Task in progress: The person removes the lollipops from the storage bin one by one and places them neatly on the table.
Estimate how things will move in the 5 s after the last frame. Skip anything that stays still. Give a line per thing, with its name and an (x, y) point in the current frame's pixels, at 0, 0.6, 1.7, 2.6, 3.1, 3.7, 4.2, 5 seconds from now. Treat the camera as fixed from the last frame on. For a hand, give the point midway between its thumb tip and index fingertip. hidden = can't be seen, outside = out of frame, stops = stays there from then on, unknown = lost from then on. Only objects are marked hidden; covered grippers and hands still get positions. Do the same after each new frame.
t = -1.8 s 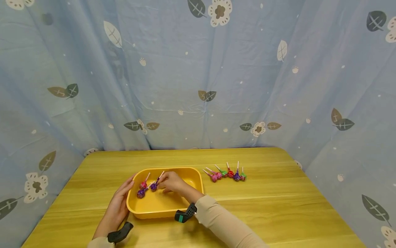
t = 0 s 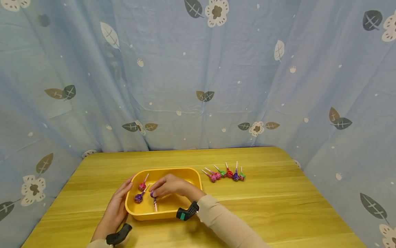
purple lollipop: (153, 196) (170, 182) (198, 170) (225, 163) (241, 162) (251, 169) (251, 175) (247, 176)
right hand: (149, 194) (169, 180) (197, 167) (225, 161) (243, 161) (252, 169) (251, 174) (248, 176)

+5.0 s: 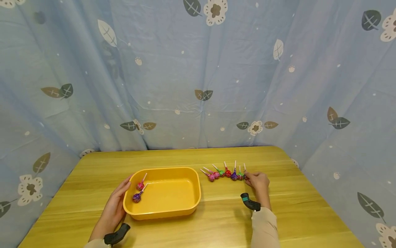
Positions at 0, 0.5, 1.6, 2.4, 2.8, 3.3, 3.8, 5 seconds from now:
purple lollipop: (137, 197) (137, 197) (137, 197) (137, 197) (137, 197) (137, 197) (137, 197) (144, 203)
right hand: (246, 175) (250, 171) (205, 164) (169, 169) (157, 174) (142, 183) (139, 188) (138, 203)

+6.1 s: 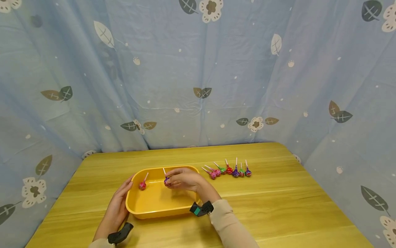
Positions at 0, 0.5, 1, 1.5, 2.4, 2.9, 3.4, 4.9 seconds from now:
purple lollipop: (167, 181) (177, 176) (190, 170) (209, 164) (236, 159) (251, 161) (255, 166) (253, 172)
right hand: (165, 179) (175, 174) (187, 169) (207, 164) (234, 157) (253, 159) (255, 165) (254, 169)

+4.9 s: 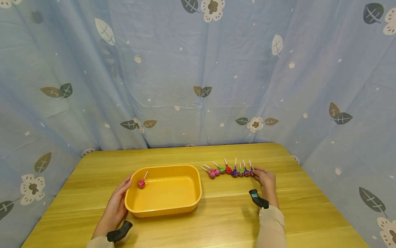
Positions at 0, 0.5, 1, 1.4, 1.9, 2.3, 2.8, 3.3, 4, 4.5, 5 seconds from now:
right hand: (253, 169) (255, 165) (238, 159) (214, 160) (198, 161) (188, 161) (176, 163) (162, 166) (148, 174) (143, 178) (139, 183)

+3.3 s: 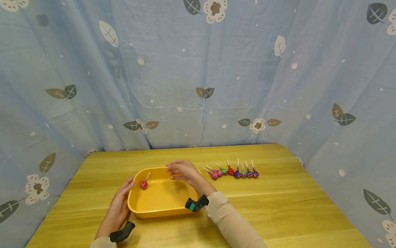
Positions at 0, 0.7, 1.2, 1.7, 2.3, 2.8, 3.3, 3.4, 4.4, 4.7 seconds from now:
pink lollipop: (144, 185) (144, 185) (144, 185) (143, 184) (143, 188) (146, 190) (156, 184) (157, 183) (174, 182) (181, 181)
right hand: (165, 167) (150, 175) (145, 178) (142, 183) (140, 186) (142, 188) (151, 182) (152, 180) (170, 179) (177, 177)

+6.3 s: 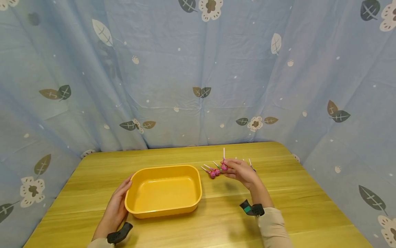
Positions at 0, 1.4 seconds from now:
pink lollipop: (225, 165) (258, 165)
right hand: (222, 163) (254, 161)

